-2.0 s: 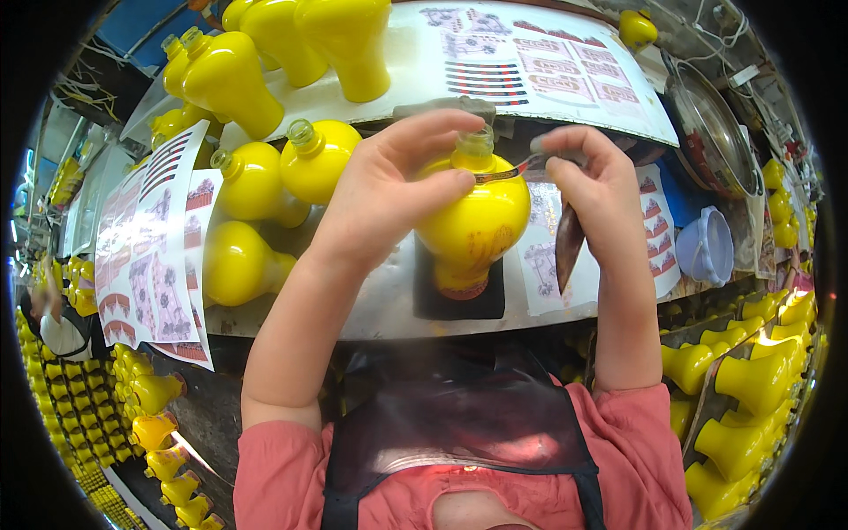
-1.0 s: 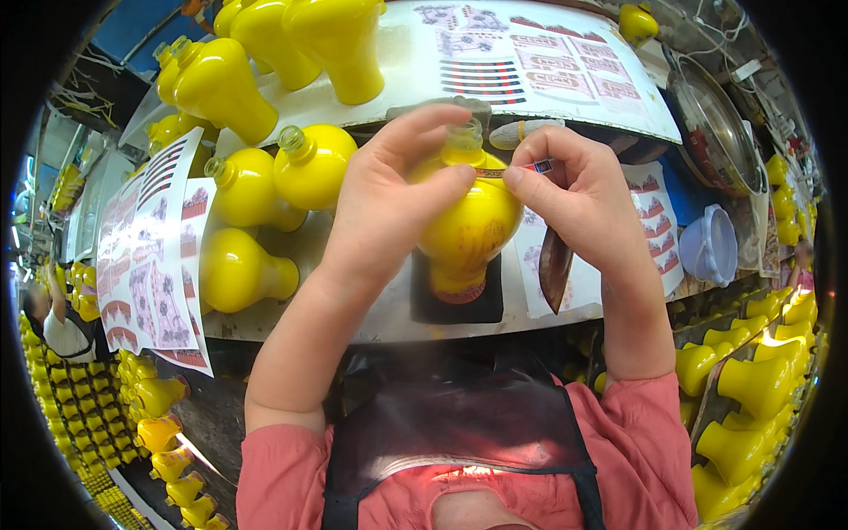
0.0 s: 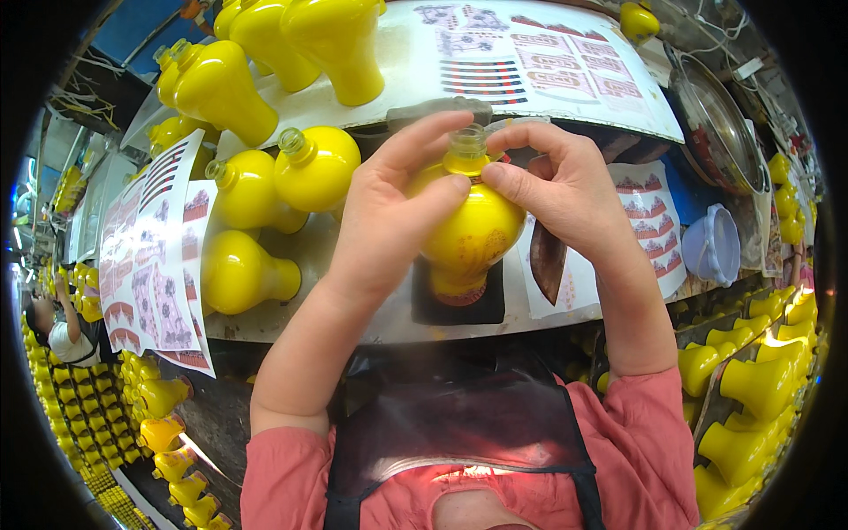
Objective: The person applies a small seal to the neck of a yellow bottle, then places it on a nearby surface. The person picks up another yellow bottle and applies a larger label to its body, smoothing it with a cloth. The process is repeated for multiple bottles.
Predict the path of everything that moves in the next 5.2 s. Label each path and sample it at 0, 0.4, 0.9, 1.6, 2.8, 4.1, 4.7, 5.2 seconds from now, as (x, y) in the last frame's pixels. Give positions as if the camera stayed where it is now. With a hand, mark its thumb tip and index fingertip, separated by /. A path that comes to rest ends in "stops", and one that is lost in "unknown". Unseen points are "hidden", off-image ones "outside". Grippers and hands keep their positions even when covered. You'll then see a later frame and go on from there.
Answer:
yellow bottle: (466, 223) (469, 225) (468, 226) (471, 231) (474, 238) (462, 256) (463, 262) (451, 256)
thin dark seal strip: (474, 179) (473, 184) (475, 185) hidden (487, 203) (475, 230) (470, 234) (453, 216)
flat brown scraper: (546, 260) (542, 264) (545, 263) (558, 266) (555, 278) (541, 301) (550, 305) (519, 312)
left hand: (463, 184)/(465, 116) (464, 188)/(468, 124) (466, 191)/(470, 125) (482, 169)/(472, 142) (465, 204)/(478, 158) (461, 216)/(465, 187) (449, 220)/(442, 192) (431, 221)/(425, 164)
right hand: (487, 173)/(491, 158) (487, 182)/(496, 159) (489, 183)/(496, 165) (499, 177)/(504, 166) (507, 187)/(510, 178) (499, 215)/(507, 213) (500, 210)/(499, 194) (477, 218)/(482, 205)

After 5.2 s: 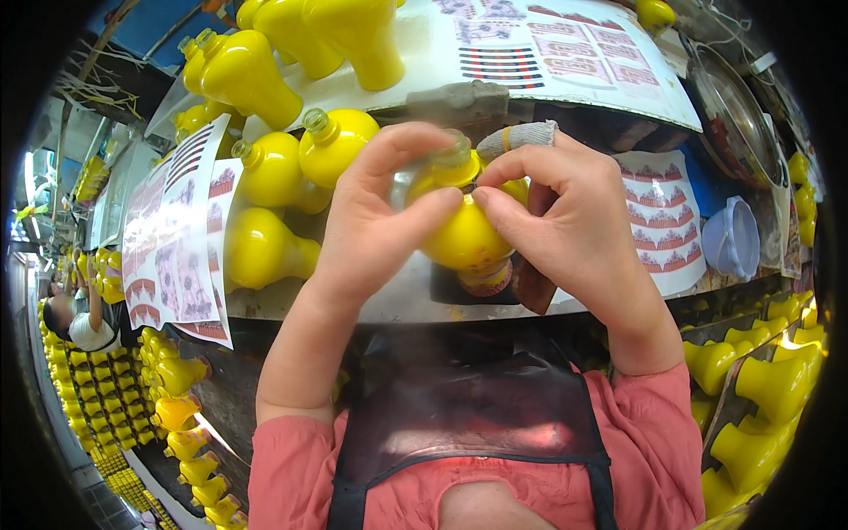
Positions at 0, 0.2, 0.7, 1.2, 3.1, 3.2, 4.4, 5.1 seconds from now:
thin dark seal strip: (469, 189) (471, 189) (472, 189) (474, 187) (443, 170) (443, 170) (455, 183) (470, 198)
flat brown scraper: (534, 285) (529, 285) (528, 283) (557, 268) (536, 231) (537, 231) (555, 253) (555, 299)
left hand: (448, 195)/(442, 140) (451, 197)/(445, 141) (452, 197)/(446, 145) (457, 200)/(451, 150) (436, 175)/(424, 120) (436, 175)/(425, 120) (420, 157)/(441, 134) (460, 176)/(453, 154)
right hand: (492, 191)/(498, 179) (494, 189)/(499, 182) (494, 186)/(500, 181) (510, 167)/(506, 155) (462, 156)/(469, 155) (462, 157)/(469, 154) (503, 165)/(486, 141) (523, 203)/(511, 180)

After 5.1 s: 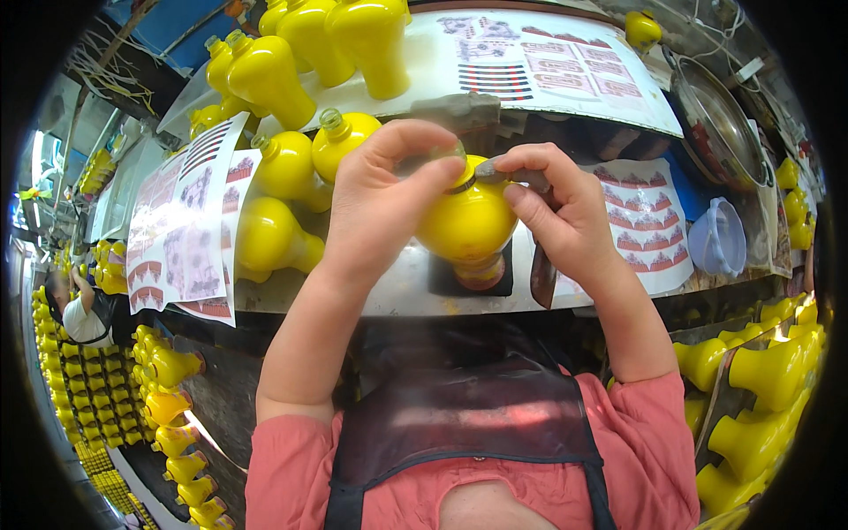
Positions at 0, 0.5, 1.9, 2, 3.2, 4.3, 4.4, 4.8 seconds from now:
yellow bottle: (469, 219) (473, 230) (470, 238) (467, 237) (465, 242) (478, 268) (477, 269) (432, 327)
thin dark seal strip: (465, 184) (476, 199) (469, 204) (468, 205) (472, 214) hidden hidden hidden
flat brown scraper: (542, 274) (529, 301) (534, 285) (536, 284) (535, 288) (532, 310) (543, 298) (551, 322)
left hand: (457, 164)/(451, 147) (476, 177)/(466, 158) (443, 190)/(462, 158) (449, 197)/(465, 166) (470, 198)/(459, 174) (482, 202)/(457, 198) (480, 210)/(457, 203) (425, 297)/(418, 287)
right hand: (511, 189)/(500, 169) (506, 217)/(491, 201) (490, 197)/(482, 170) (486, 202)/(478, 177) (509, 209)/(500, 176) (519, 224)/(509, 205) (524, 209)/(514, 184) (438, 246)/(412, 203)

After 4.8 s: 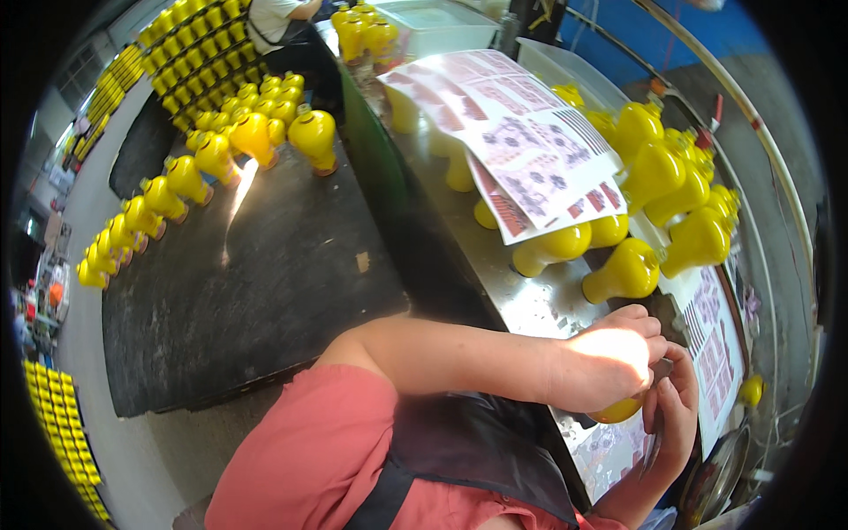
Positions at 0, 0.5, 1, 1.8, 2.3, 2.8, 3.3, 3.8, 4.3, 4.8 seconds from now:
yellow bottle: (615, 405) (355, 238) (251, 174) (256, 158) (267, 96) (298, 113) (301, 111) (267, 101) hidden hidden
flat brown scraper: (647, 457) (634, 380) (626, 364) (588, 365) (588, 378) (600, 392) (593, 398) (601, 415) (608, 431) (606, 465)
left hand: (627, 390)/(627, 381) (364, 213)/(353, 212) (240, 155)/(234, 160) (250, 135)/(245, 140) (257, 70)/(252, 72) (297, 95)/(290, 100) (295, 86)/(292, 92) (371, 122)/(378, 126) (625, 371)/(631, 367) (667, 252)/(677, 235)
right hand: (661, 379)/(659, 346) (622, 303)/(611, 297) (614, 291)/(599, 302) (564, 303)/(555, 311) (568, 314)/(562, 324) (586, 329)/(579, 337) (583, 339)/(577, 347) (589, 322)/(577, 332) (633, 381)/(609, 382) (630, 423)/(611, 422)

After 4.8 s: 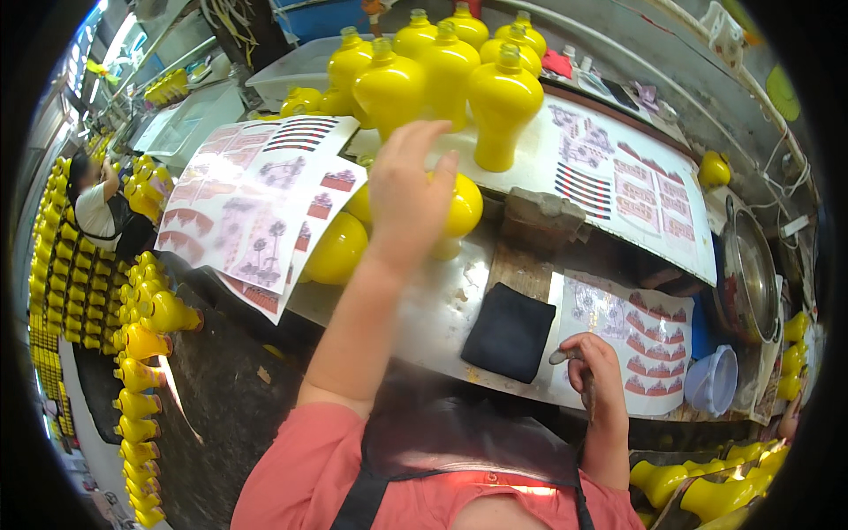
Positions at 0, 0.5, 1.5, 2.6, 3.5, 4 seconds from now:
yellow bottle: (454, 208) (474, 230) (530, 272) (526, 264) (529, 262) (536, 266)
curved red patterned label: (653, 387) (653, 387) (653, 387) (653, 387) (648, 396) (612, 376)
flat brown scraper: (588, 394) (566, 400) (536, 361) (542, 394) (565, 431) (576, 451)
left hand: (454, 166)/(451, 138) (482, 207)/(473, 184) (527, 277)/(519, 243) (523, 301)/(488, 239) (509, 324)/(492, 269) (569, 385)/(591, 365)
right hand: (583, 337)/(562, 348) (562, 338)/(552, 335) (537, 313)/(573, 271) (550, 346)/(553, 329) (612, 421)/(623, 405) (597, 398)/(588, 386)

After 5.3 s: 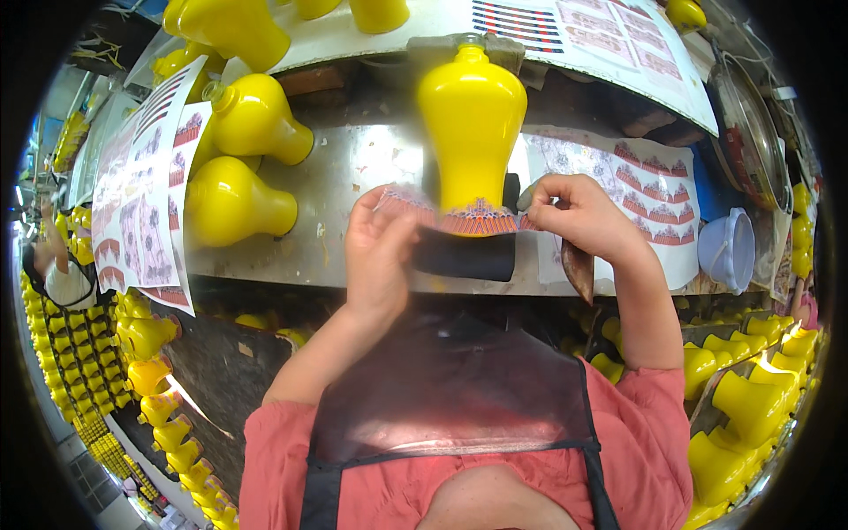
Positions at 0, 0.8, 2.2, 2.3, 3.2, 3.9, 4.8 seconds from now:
flat brown scraper: (578, 269) (532, 284) (533, 277) (529, 280) (514, 282) stops
left hand: (411, 215)/(391, 188) (459, 224)/(433, 173) (442, 207)/(424, 167) (440, 208)/(421, 166) (450, 199)/(431, 159) (464, 209)/(432, 161) (469, 211)/(433, 153)
right hand: (533, 215)/(540, 221) (495, 215)/(517, 146) (505, 207)/(515, 149) (500, 210)/(513, 151) (486, 210)/(514, 145) (489, 214)/(513, 152) (493, 214)/(514, 154)

